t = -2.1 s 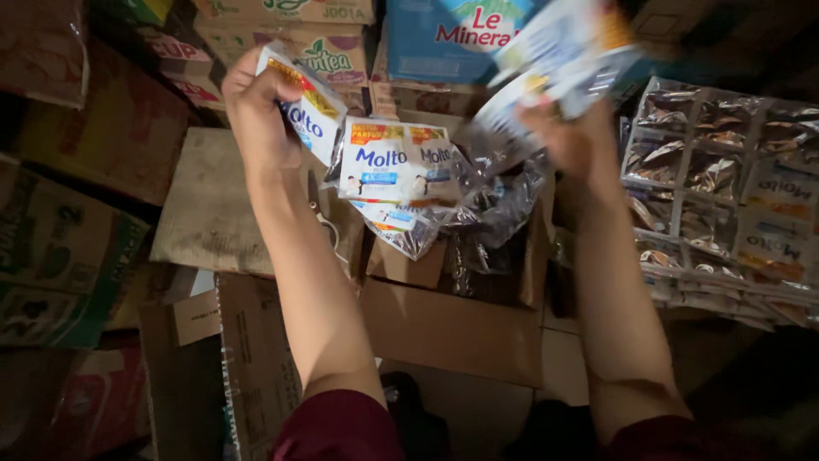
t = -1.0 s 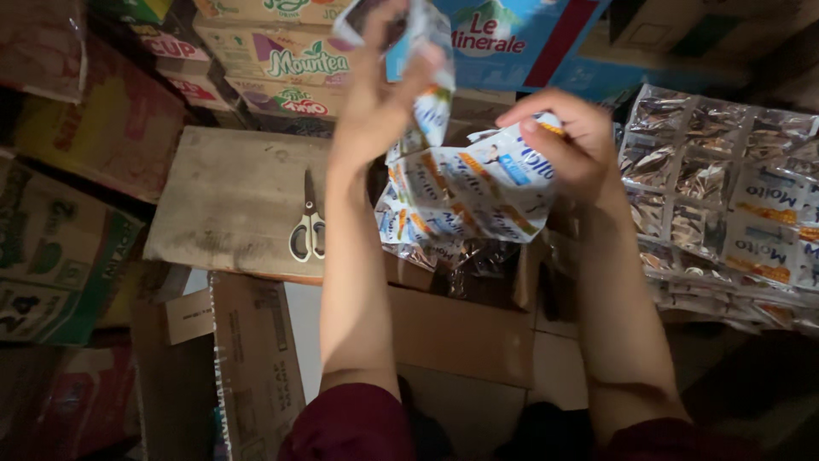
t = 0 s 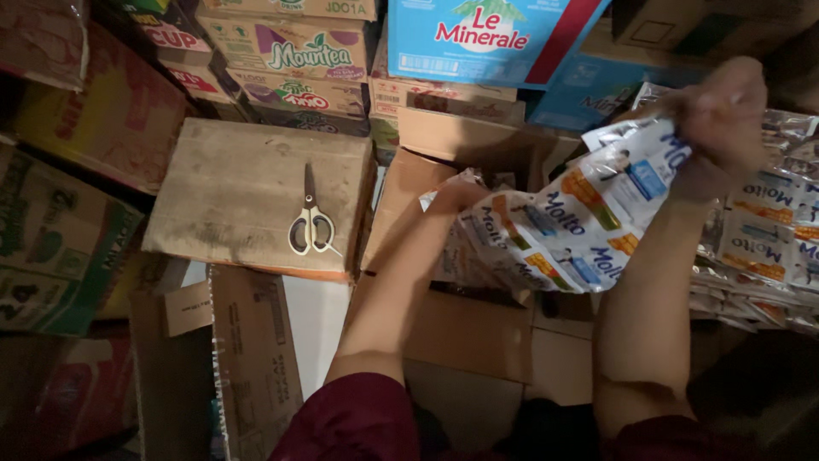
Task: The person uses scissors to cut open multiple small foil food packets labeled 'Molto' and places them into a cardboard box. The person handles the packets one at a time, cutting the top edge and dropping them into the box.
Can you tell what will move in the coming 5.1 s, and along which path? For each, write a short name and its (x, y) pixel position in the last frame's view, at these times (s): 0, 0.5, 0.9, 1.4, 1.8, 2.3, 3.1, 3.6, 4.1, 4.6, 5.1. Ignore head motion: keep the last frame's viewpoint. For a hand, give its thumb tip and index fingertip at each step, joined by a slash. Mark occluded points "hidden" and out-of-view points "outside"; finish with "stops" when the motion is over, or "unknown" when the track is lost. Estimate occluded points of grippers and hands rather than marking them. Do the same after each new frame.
strip of Molto foil sachets: (557, 218) (526, 191) (510, 182) (505, 175) (519, 170) (513, 183) (592, 198) (504, 138) (530, 158) (537, 163) (556, 209)
left hand: (523, 185)/(520, 195) (434, 157)/(432, 144) (479, 82)/(481, 75) (504, 41)/(508, 38) (478, 19)/(489, 27) (463, 53)/(463, 38) (522, 174)/(531, 162) (454, 57)/(460, 51) (532, 55)/(507, 75) (533, 84)/(500, 95) (571, 121)/(597, 111)
right hand: (698, 105)/(695, 105) (657, 71)/(673, 54) (601, 91)/(604, 72) (520, 167)/(524, 145) (540, 146)/(550, 139) (560, 148)/(577, 154) (726, 137)/(736, 105) (637, 95)/(664, 66) (535, 142)/(533, 131) (551, 146)/(554, 137) (564, 169)/(589, 147)

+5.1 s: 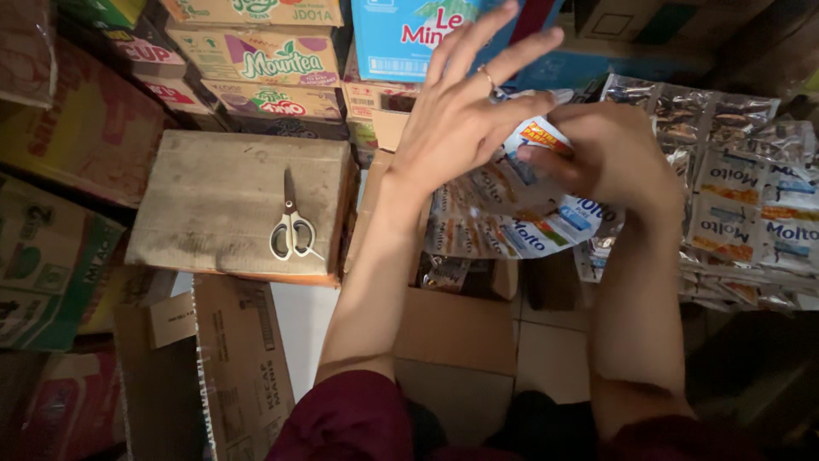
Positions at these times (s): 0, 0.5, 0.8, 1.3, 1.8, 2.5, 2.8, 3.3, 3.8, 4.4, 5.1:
strip of Molto foil sachets: (518, 199) (530, 200) (525, 195) (518, 196) (532, 208) (574, 224) (571, 208) (457, 174) (484, 160) (462, 168) (436, 228)
left hand: (523, 113)/(546, 102) (519, 111)/(524, 101) (512, 83)/(509, 84) (440, 86)/(437, 91) (477, 199)/(505, 144) (492, 222)/(499, 201) (468, 216)/(479, 207) (442, 93)/(440, 106) (464, 126)/(474, 122) (460, 156)/(452, 101) (433, 173)/(428, 167)
right hand: (525, 160)/(547, 138) (523, 159)/(526, 135) (523, 151)/(540, 147) (539, 139)/(565, 148) (570, 175)/(585, 179) (633, 180)/(639, 160) (643, 141)/(647, 116) (500, 153)/(528, 115) (523, 118)/(531, 111) (511, 75)/(529, 85) (449, 176)/(459, 164)

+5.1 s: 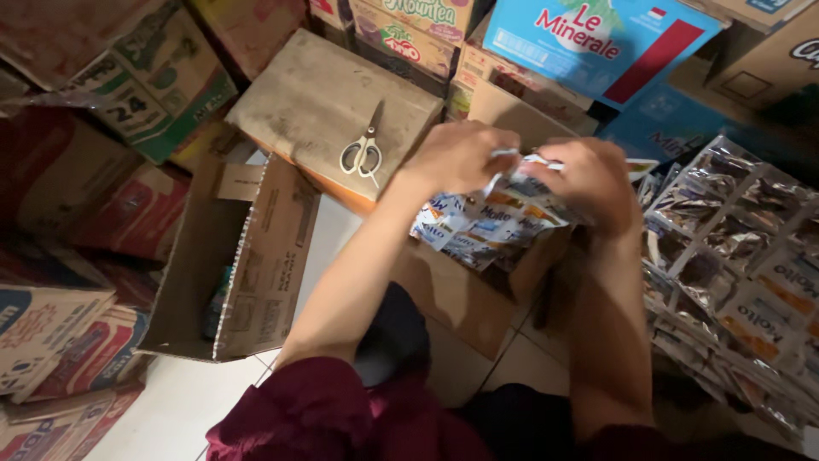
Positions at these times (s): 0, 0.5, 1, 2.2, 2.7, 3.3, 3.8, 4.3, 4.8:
strip of Molto foil sachets: (493, 211) (551, 192) (569, 207) (481, 214) (448, 233) stops
cream-handled scissors: (365, 145) (365, 145) (365, 145) (378, 151) (439, 157) (426, 162) (418, 168) (422, 171) (439, 159)
narrow open cardboard box with teal packets: (233, 254) (233, 254) (233, 254) (233, 254) (233, 254) (233, 254) (214, 255) (165, 325) (139, 409)
left hand: (515, 158)/(513, 153) (478, 143)/(486, 102) (487, 160)/(496, 150) (395, 179)/(364, 150) (455, 201)/(424, 151) (314, 167)/(300, 139) (310, 181)/(304, 163) (257, 265)/(252, 240) (214, 384)/(211, 362)
right hand: (528, 169)/(541, 164) (604, 150)/(609, 145) (671, 151)/(675, 146) (502, 173)/(508, 166) (444, 178)/(450, 185) (440, 174)/(443, 172) (433, 178)/(440, 179) (430, 184)/(441, 189) (444, 174)/(451, 178)

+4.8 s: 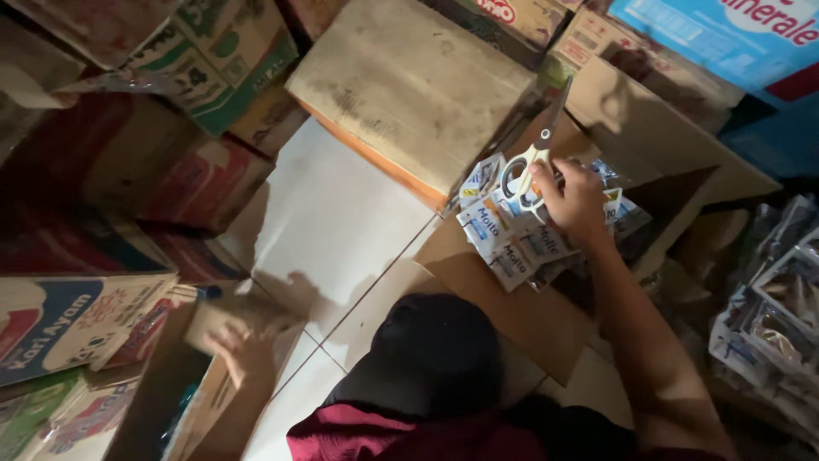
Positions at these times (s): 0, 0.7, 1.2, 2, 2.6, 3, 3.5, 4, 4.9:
cream-handled scissors: (536, 154) (566, 147) (541, 183) (603, 184) (587, 189) (605, 182) (574, 180) (618, 169) (665, 230)
narrow open cardboard box with teal packets: (205, 384) (204, 359) hidden hidden hidden hidden hidden hidden hidden
closed dusty cardboard box with orange side: (409, 92) (412, 89) (400, 85) (368, 147) (345, 182) (354, 179) (367, 189) hidden hidden
left hand: (267, 350)/(264, 327) (525, 151)/(522, 125) (516, 109)/(537, 61) (468, 205)/(464, 205) (380, 215)/(400, 198) (380, 207)/(389, 194) (363, 219)/(365, 210) (391, 185)/(388, 179) (610, 195)/(610, 218)
right hand: (533, 166)/(538, 170) (560, 160)/(567, 167) (539, 190)/(549, 202) (597, 187)/(602, 201) (585, 198)/(585, 205) (602, 195)/(604, 204) (577, 188)/(575, 192) (605, 180)/(607, 186) (644, 238)/(617, 245)

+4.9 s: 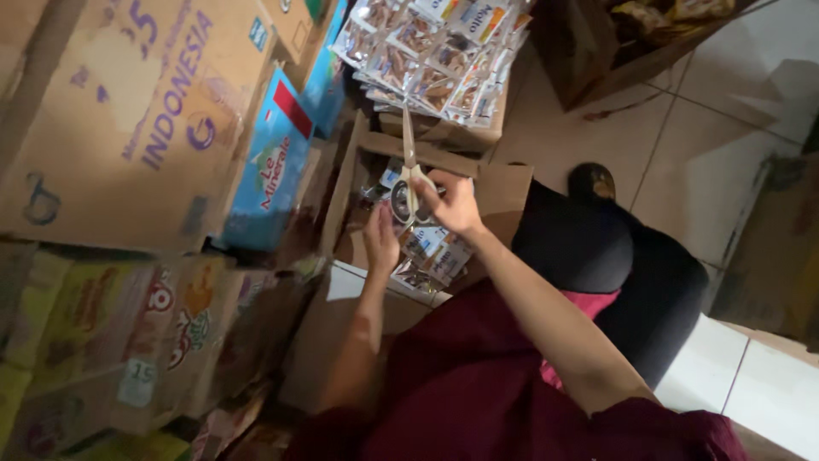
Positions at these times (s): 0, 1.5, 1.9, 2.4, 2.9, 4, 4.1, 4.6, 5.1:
strip of Molto foil sachets: (429, 250) (398, 194) (428, 183) (441, 175) (441, 165) (423, 162) (414, 159) (444, 138) (496, 123)
cream-handled scissors: (409, 173) (447, 146) hidden hidden hidden (425, 169) (425, 172) (474, 174) (567, 184)
left hand: (386, 204)/(397, 194) (375, 208)/(382, 194) (402, 182)/(410, 166) (451, 192)/(427, 160) (439, 182)/(420, 172) (410, 169)/(414, 161) (425, 173)/(416, 164) (459, 165)/(456, 160) (465, 166)/(461, 136)
right hand: (417, 182)/(422, 192) (457, 156)/(458, 145) (468, 148)/(450, 156) (452, 190)/(448, 171) (446, 178)/(451, 169) (466, 174)/(470, 152) (460, 174)/(467, 160) (468, 196)/(478, 174) (571, 233)/(524, 208)

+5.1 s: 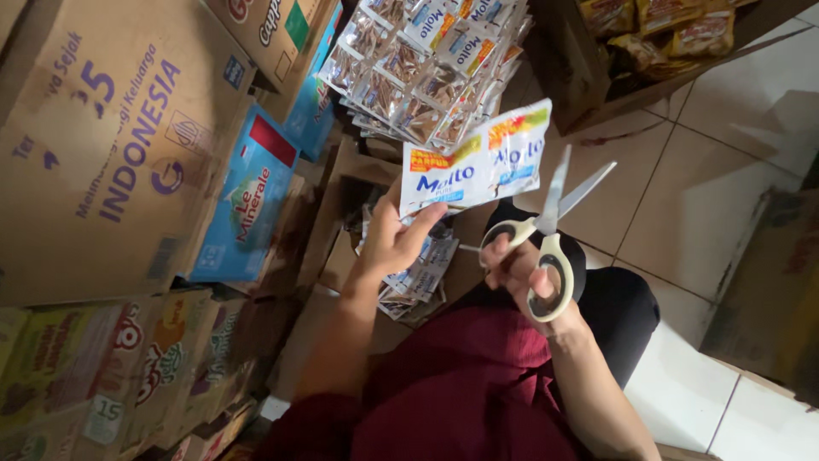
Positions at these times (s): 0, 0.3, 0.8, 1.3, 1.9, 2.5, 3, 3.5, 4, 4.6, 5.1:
strip of Molto foil sachets: (473, 164) (497, 216) (466, 217) (451, 184) (435, 168) (437, 186) (437, 189) (436, 200) (440, 207) (433, 185) (427, 175)
cream-handled scissors: (544, 230) (557, 208) (546, 198) (529, 200) (480, 278) (486, 277) (482, 277) (484, 281) (484, 278) (473, 242) (464, 232)
left hand: (441, 206)/(438, 176) (447, 231)/(478, 223) (410, 211)/(392, 199) (442, 208)/(427, 169) (438, 207)/(411, 148) (448, 228)/(435, 171) (448, 235)/(432, 173) (447, 244)/(431, 178) (449, 249)/(436, 183) (442, 211)/(424, 162) (434, 201)/(417, 151)
right hand: (543, 284)/(502, 249) (548, 224)/(498, 203) (497, 215)/(503, 206) (484, 228)/(492, 219) (490, 315)/(465, 297) (498, 313)/(473, 302) (489, 315)/(469, 297) (490, 315)/(477, 312) (490, 310)/(475, 307) (475, 264)/(472, 278) (470, 254)/(467, 272)

